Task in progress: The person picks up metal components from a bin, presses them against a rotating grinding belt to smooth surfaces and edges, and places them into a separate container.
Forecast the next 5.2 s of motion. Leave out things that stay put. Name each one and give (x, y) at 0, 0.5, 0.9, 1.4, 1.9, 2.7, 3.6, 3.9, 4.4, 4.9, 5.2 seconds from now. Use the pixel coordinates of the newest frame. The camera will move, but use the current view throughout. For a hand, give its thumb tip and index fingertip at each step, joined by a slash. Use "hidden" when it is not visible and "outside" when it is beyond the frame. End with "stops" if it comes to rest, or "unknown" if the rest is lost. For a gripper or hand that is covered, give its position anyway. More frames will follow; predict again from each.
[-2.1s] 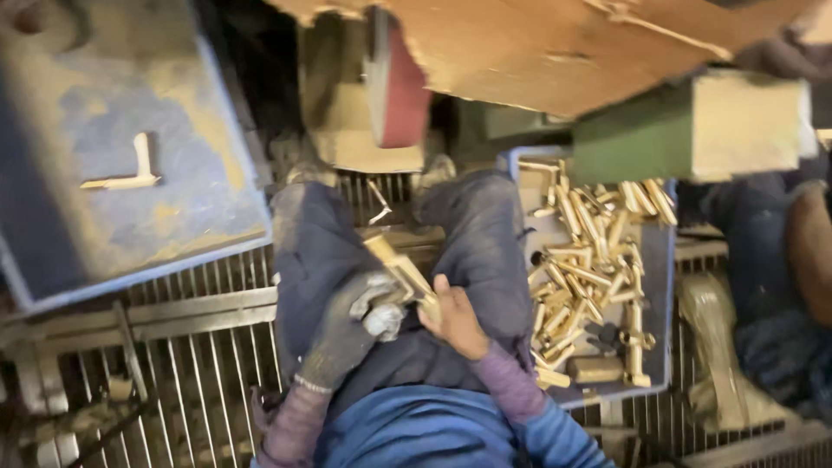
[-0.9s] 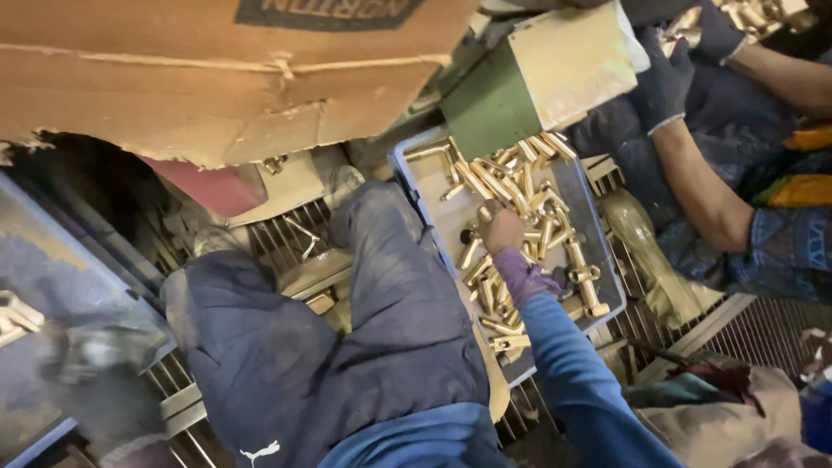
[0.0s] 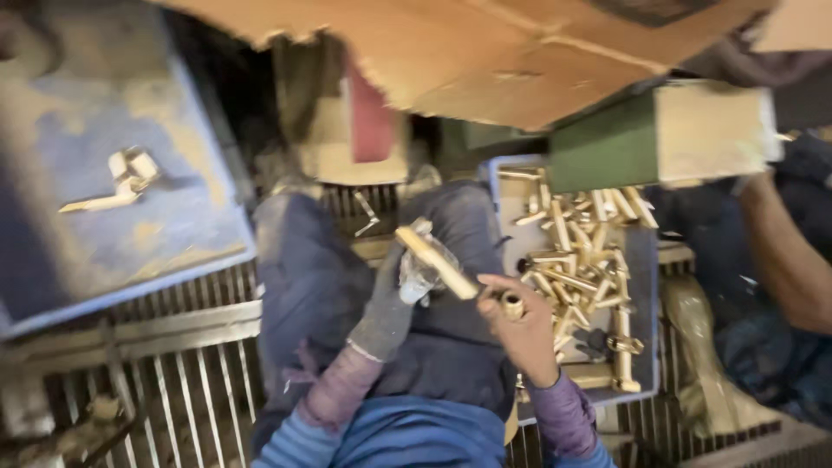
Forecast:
L-shaped brass lever: (435, 261) (314, 283) (322, 280) (322, 281) (320, 282) (339, 280) (392, 229) (383, 184) (372, 170) (382, 178) (386, 179)
short wooden holding handle: (512, 306) (371, 306) (389, 313) (389, 317) (391, 315) (390, 319) (438, 231) (429, 180) (427, 163) (437, 176) (432, 177)
left hand: (419, 267)/(414, 231) (310, 260)/(303, 254) (323, 261)/(299, 245) (329, 268)/(302, 243) (321, 262)/(298, 247) (355, 265)/(324, 241) (343, 225)/(343, 205) (342, 185)/(337, 173) (337, 166)/(336, 161) (339, 167)/(340, 168) (338, 164)/(342, 167)
right hand: (483, 299)/(485, 279) (380, 321)/(378, 316) (401, 304)/(388, 313) (393, 320)/(382, 311) (382, 321)/(384, 305) (398, 315)/(384, 315) (441, 241)/(432, 221) (432, 189)/(431, 172) (420, 170)/(422, 153) (434, 165)/(439, 178) (440, 184)/(441, 175)

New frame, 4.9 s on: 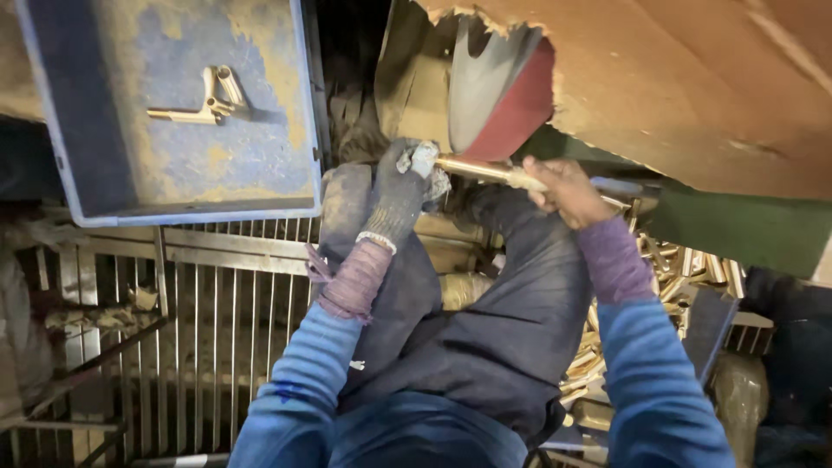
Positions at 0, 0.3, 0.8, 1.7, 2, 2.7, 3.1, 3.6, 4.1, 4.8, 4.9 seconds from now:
L-shaped brass lever: (471, 169) (480, 176) (478, 158) (473, 163) (472, 171) (464, 174) (461, 171) (460, 173) (461, 177) (466, 187) (462, 184)
short wooden holding handle: (528, 181) (529, 186) (544, 169) (537, 173) (532, 190) (511, 204) (506, 194) (504, 196) (504, 199) (510, 209) (502, 203)
right hand: (529, 168)/(527, 182) (535, 196)/(541, 189) (533, 179)/(543, 169) (527, 179)/(535, 165) (531, 186)/(532, 187) (529, 218)/(524, 197) (515, 208)/(517, 186) (509, 210)/(516, 188) (504, 211)/(519, 189) (500, 216)/(522, 199) (496, 211)/(517, 193)

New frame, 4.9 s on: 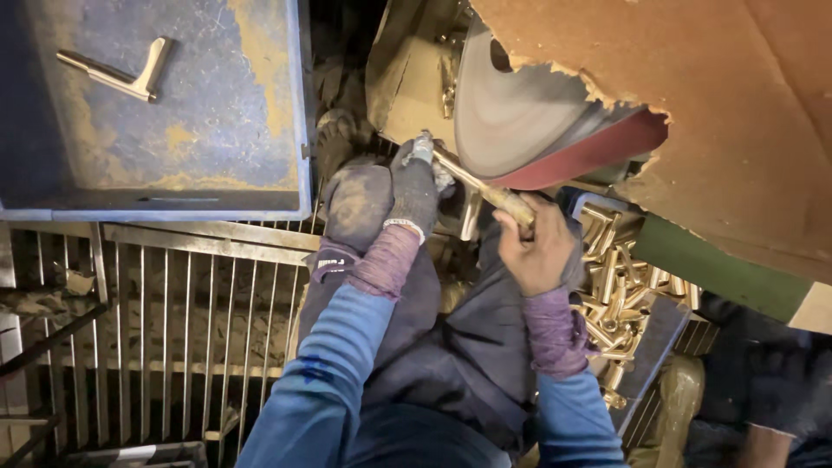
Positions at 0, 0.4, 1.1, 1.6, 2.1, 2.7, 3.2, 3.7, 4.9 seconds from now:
L-shaped brass lever: (465, 179) (466, 184) (458, 178) (500, 232) (480, 179) (463, 174) (462, 169) (455, 164) (511, 172)
short wooden holding handle: (511, 205) (514, 209) (504, 191) (545, 271) (523, 204) (510, 193) (510, 192) (508, 191) (563, 192)
left hand: (427, 136)/(437, 144) (429, 138)/(439, 145) (415, 127)/(424, 137) (440, 183)/(442, 162) (438, 127)/(443, 137) (427, 130)/(434, 131) (427, 125)/(434, 129) (427, 123)/(432, 131) (451, 147)/(451, 145)
right hand: (503, 213)/(528, 197) (503, 215)/(529, 203) (500, 203)/(519, 194) (554, 284)/(563, 277) (531, 220)/(543, 200) (516, 207)/(534, 188) (510, 205)/(531, 188) (507, 200)/(528, 188) (569, 205)/(581, 195)

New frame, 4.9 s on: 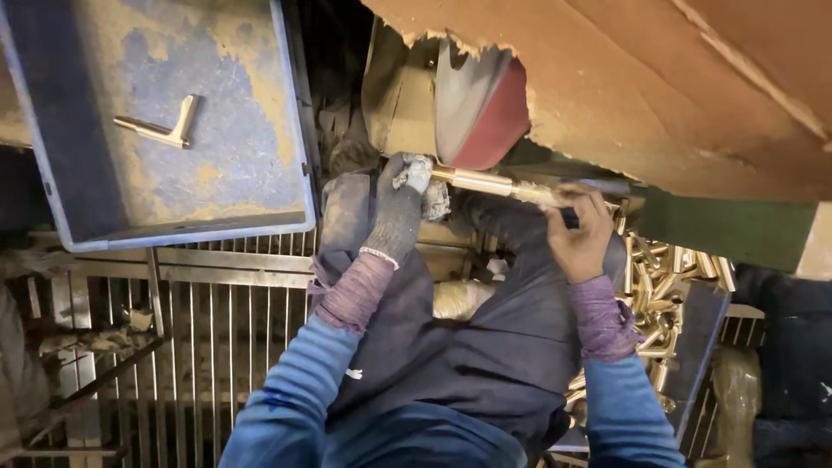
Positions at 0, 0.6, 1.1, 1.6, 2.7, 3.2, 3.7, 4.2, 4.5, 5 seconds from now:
L-shaped brass lever: (473, 181) (471, 245) (412, 265) (303, 182) (177, 198) stops
L-shaped brass lever: hidden hidden hidden hidden (559, 294) (398, 282) (379, 283) (381, 283) (388, 283) (408, 283)
short wooden holding handle: (541, 196) (522, 280) (451, 302) (456, 280) (572, 346) (455, 346) (443, 331) (443, 332) (438, 338) (437, 344)
left hand: (425, 167)/(426, 165) (433, 226)/(437, 211) (415, 333)/(413, 302) (329, 262)/(335, 253) (437, 307)/(449, 284) (399, 261)/(395, 253) (391, 271)/(368, 256) (392, 266)/(366, 251) (406, 275)/(376, 248) (439, 283)/(418, 258)
right hand: (549, 208)/(558, 197) (530, 255)/(508, 282) (458, 293)/(455, 299) (443, 287)/(463, 267) (549, 333)/(548, 323) (447, 347)/(459, 332) (432, 333)/(432, 316) (434, 333)/(436, 318) (445, 326)/(432, 319) (449, 318)/(426, 355)

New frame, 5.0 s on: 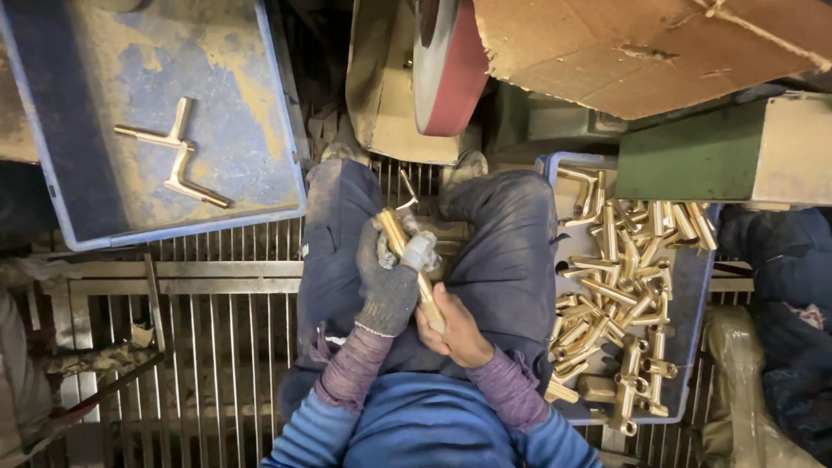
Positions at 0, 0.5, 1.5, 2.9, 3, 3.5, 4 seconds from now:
L-shaped brass lever: (402, 248) (440, 227) (435, 155) (455, 159) (451, 158) (451, 159) (443, 155)
short wooden holding handle: (433, 312) (494, 242) (493, 156) (516, 164) (507, 167) (499, 159) (509, 167)
left hand: (428, 239)/(407, 218) (392, 212)/(395, 189) (401, 146)/(400, 141) (414, 153)/(409, 145) (413, 149)/(406, 138) (404, 154)/(394, 135) (400, 137)/(404, 139)
right hand: (443, 285)/(423, 324) (480, 253)/(481, 239) (486, 164)/(490, 147) (506, 160)/(504, 165) (504, 153)/(501, 169) (500, 169)/(503, 157) (497, 170)/(501, 162)

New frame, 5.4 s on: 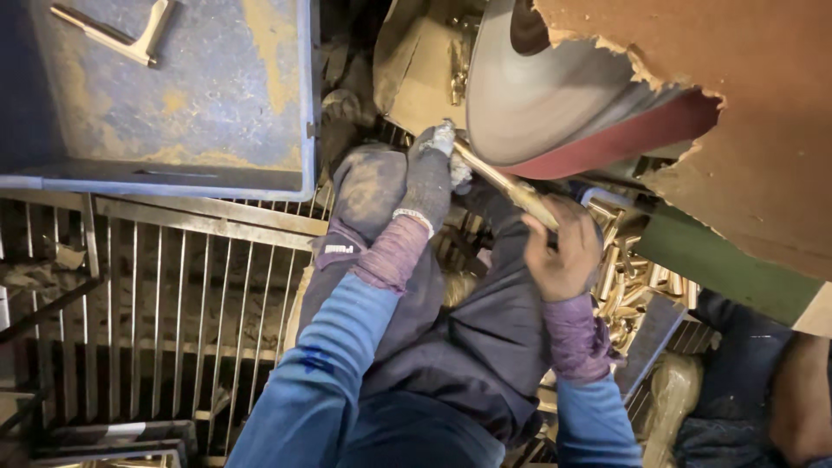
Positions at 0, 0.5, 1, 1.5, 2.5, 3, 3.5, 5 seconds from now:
L-shaped brass lever: (481, 166) (481, 169) (478, 170) (478, 166) (501, 184) (497, 180) (493, 181) (486, 168)
short wooden holding handle: (534, 207) (532, 205) (527, 201) (528, 196) (547, 219) (542, 210) (543, 213) (545, 204)
left hand: (446, 131)/(457, 136) (445, 128)/(456, 138) (439, 126)/(448, 134) (443, 128)/(449, 134) (463, 131)/(467, 141) stops
right hand: (530, 215)/(548, 200) (525, 213)/(549, 196) (522, 208)/(542, 193) (522, 201)/(541, 188) (558, 236)/(567, 218) (546, 228)/(564, 209) (540, 225)/(566, 211) (546, 209)/(562, 204)

